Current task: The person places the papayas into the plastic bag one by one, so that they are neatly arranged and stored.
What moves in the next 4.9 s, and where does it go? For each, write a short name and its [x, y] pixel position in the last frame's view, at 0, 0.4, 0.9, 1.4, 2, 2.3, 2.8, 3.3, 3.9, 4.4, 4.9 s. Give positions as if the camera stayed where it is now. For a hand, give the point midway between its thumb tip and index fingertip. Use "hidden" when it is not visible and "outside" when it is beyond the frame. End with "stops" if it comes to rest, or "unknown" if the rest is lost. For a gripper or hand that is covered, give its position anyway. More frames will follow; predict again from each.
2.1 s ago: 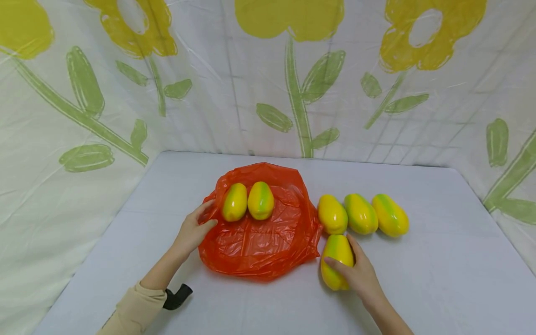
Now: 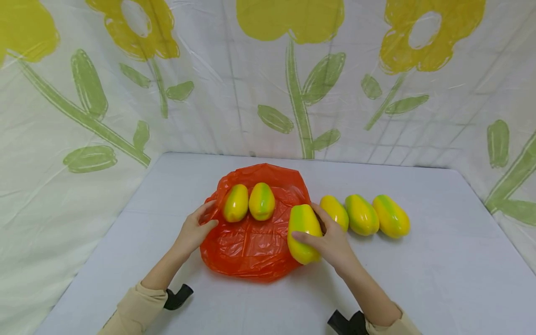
yellow-green papaya: [305, 234] [294, 228] [292, 217] [291, 209] [290, 206] [289, 205] [287, 205] [286, 201] stops
right hand: [300, 217] [289, 212] [284, 201] [285, 195] [284, 192] [283, 193] [281, 193] [281, 188] [282, 189] [281, 190] [289, 196]

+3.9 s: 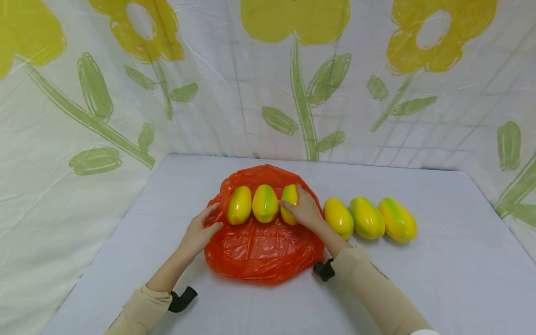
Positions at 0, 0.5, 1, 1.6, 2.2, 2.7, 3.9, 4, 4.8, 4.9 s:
right hand: [286, 191] [285, 192] [293, 199] [320, 203] [347, 205] [371, 210] [405, 206] [404, 206] stops

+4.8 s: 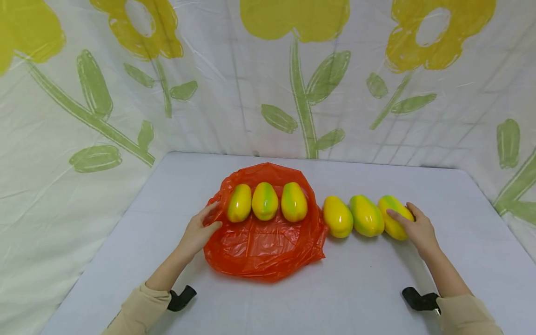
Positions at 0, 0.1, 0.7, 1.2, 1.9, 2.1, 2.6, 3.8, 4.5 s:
yellow-green papaya: [396, 217] [396, 217] [402, 215] [399, 210] [368, 215] [362, 218] [332, 228] [270, 243] [254, 247]
right hand: [399, 206] [399, 206] [405, 203] [400, 198] [368, 203] [361, 205] [329, 215] [266, 230] [251, 231]

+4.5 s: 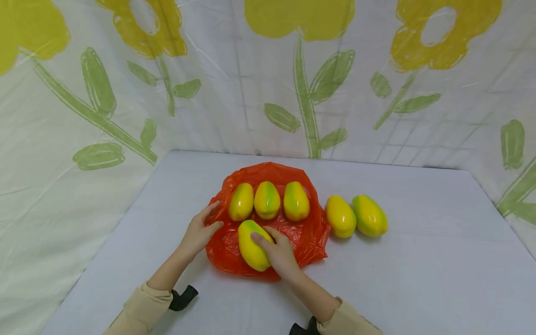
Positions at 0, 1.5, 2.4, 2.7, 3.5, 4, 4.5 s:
yellow-green papaya: [256, 246] [236, 232] stops
right hand: [253, 230] [237, 220] [233, 224] [232, 225] [241, 224] [252, 225] [279, 213]

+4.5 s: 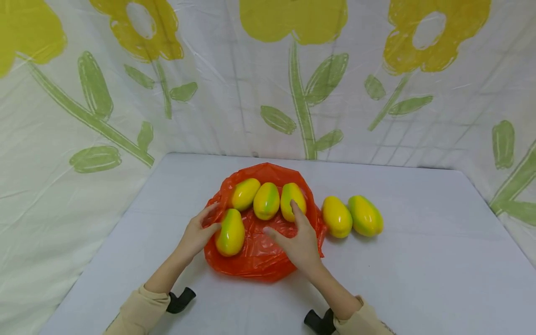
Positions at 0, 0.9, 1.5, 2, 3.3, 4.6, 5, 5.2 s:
right hand: [276, 214] [310, 205] [332, 204] [350, 203] [364, 202] [373, 205] stops

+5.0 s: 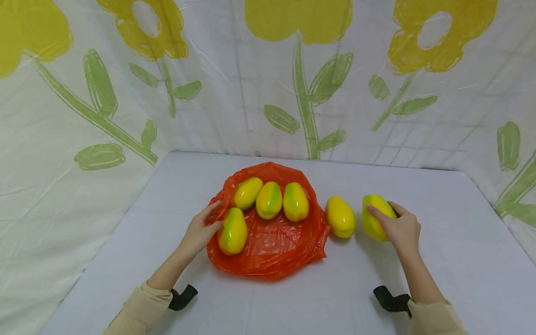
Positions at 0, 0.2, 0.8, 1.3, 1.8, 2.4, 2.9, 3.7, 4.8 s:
yellow-green papaya: [378, 218] [376, 218] [366, 226] [359, 237] [339, 244] [296, 251] [276, 243] [267, 235] [264, 232]
right hand: [377, 206] [375, 205] [364, 214] [355, 223] [334, 229] [290, 234] [272, 227] [268, 220] [268, 219]

